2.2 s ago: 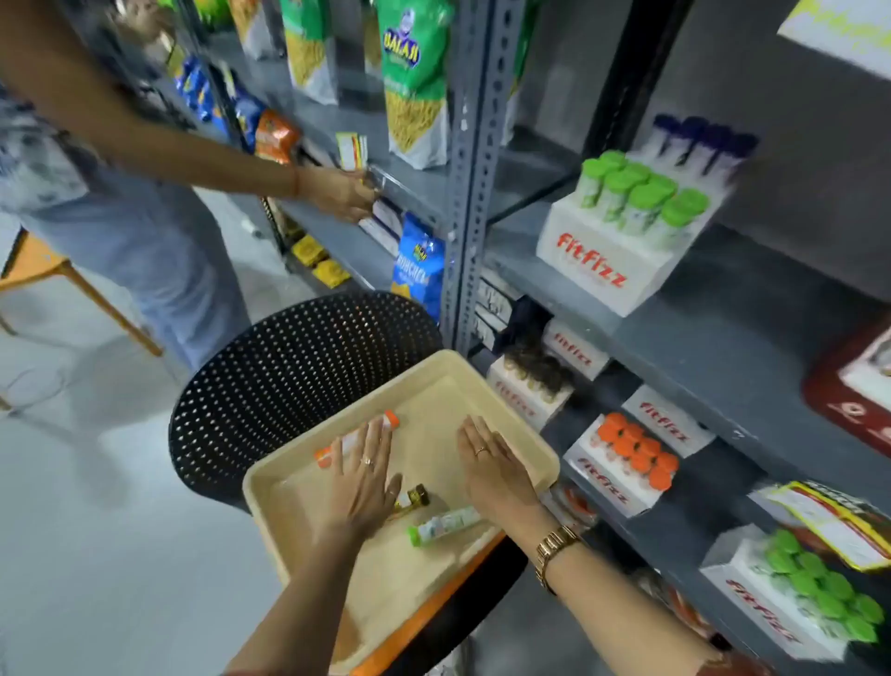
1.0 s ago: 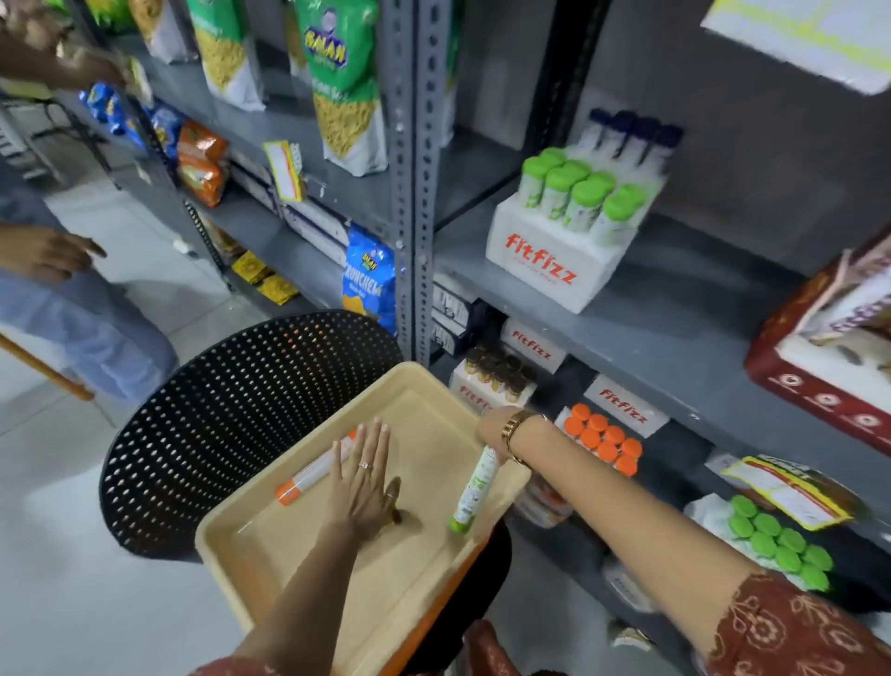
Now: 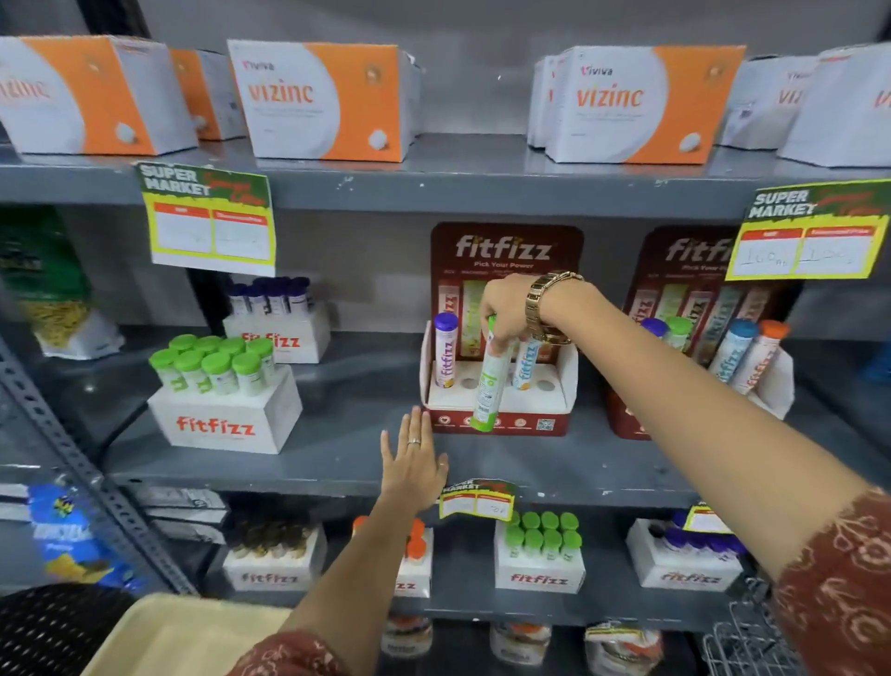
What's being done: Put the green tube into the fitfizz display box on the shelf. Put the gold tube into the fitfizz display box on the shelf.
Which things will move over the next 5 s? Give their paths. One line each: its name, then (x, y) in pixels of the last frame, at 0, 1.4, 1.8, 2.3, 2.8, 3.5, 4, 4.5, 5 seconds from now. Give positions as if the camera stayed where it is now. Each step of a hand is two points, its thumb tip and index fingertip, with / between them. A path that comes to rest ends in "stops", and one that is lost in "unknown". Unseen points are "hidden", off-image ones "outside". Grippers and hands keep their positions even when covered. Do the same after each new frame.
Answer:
green-capped white tube: (491, 378) (478, 335) (473, 348) (470, 353) hidden hidden hidden hidden hidden
left hand: (442, 448)/(421, 410) (444, 449)/(421, 420) (444, 449)/(421, 419) (444, 449)/(421, 421) (403, 458)/(381, 427) outside outside outside outside
right hand: (487, 351)/(495, 342) (478, 327)/(475, 296) (480, 334)/(471, 310) (480, 338)/(463, 313) (424, 338)/(397, 303) outside outside outside (201, 672)/(205, 662)

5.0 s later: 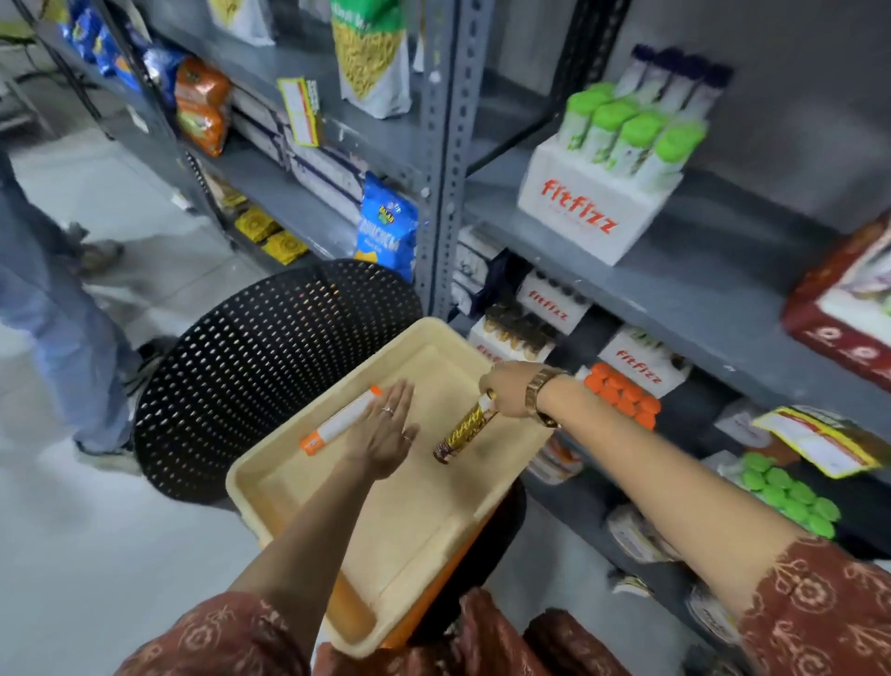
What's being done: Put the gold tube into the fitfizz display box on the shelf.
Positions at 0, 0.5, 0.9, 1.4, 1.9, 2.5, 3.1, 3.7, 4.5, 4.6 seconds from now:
gold tube with dark cap: (466, 429) (754, 376) outside outside outside outside outside outside outside outside
left hand: (415, 418)/(407, 378) (653, 345)/(661, 294) (798, 364)/(792, 316) (797, 370)/(784, 329) (795, 373)/(782, 331) (804, 372)/(787, 332) outside outside stops
right hand: (494, 400)/(488, 393) (782, 348)/(769, 334) outside outside outside outside outside outside outside outside

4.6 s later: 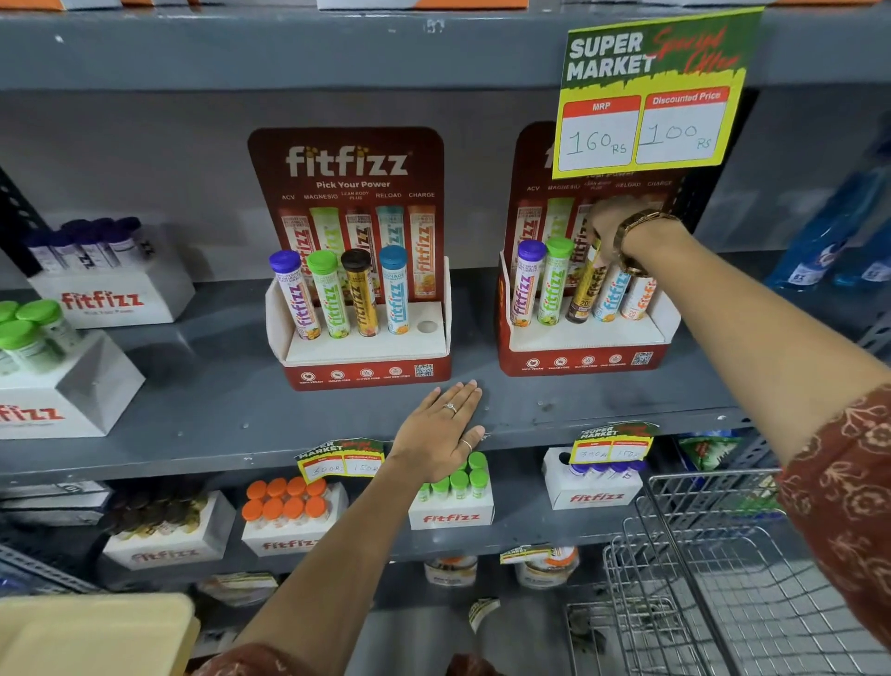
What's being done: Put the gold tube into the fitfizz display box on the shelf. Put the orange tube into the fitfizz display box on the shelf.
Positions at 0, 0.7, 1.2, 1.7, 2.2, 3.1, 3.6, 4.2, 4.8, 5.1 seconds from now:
gold tube with dark cap: (589, 280) (582, 284) (573, 267) stops
orange-capped white tube: hidden hidden outside outside outside outside outside (184, 385) (314, 316) (330, 297)
left hand: (482, 425)/(479, 383) (482, 426)/(479, 384) (261, 448)/(265, 438) outside outside outside outside (203, 468)/(169, 421) (301, 413)/(279, 380) (302, 412)/(284, 377)
right hand: (604, 265)/(599, 232) (591, 267)/(582, 233) (347, 298)/(335, 277) (37, 574)/(37, 555) outside outside outside (206, 349)/(182, 346) (285, 288)/(307, 281) (321, 278)/(320, 235)

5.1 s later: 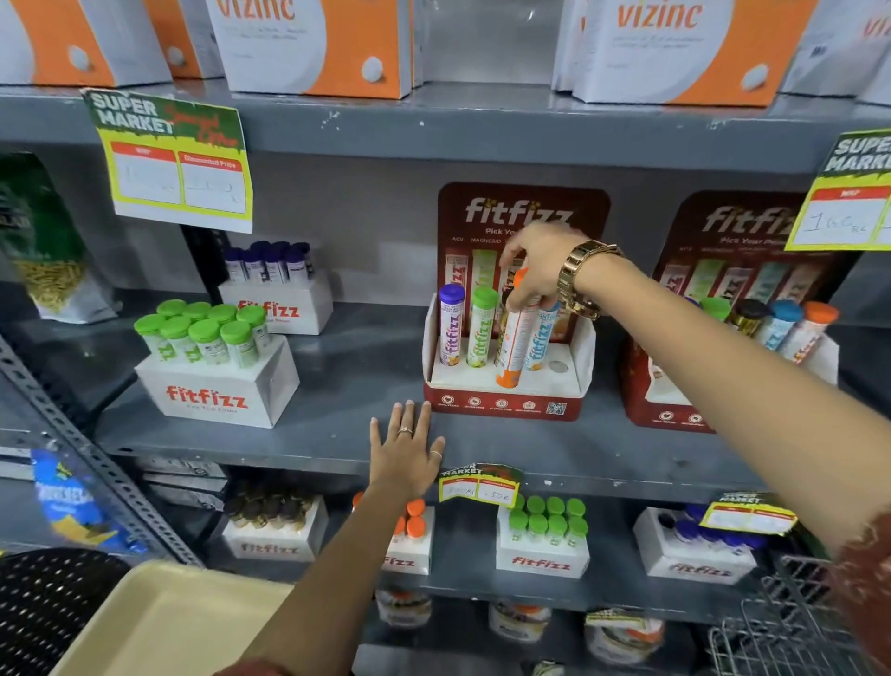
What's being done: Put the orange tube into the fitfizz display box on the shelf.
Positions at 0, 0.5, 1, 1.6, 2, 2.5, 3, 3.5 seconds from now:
orange-capped white tube: (515, 332) (517, 326) (544, 321) (566, 327) (568, 327) (568, 325) (567, 333) (567, 333)
right hand: (507, 314)/(502, 276) (508, 308)/(515, 287) (548, 297)/(532, 282) (580, 294)/(547, 288) (583, 293)/(549, 288) (580, 297)/(548, 282) (572, 311)/(545, 279) (583, 295)/(555, 275)

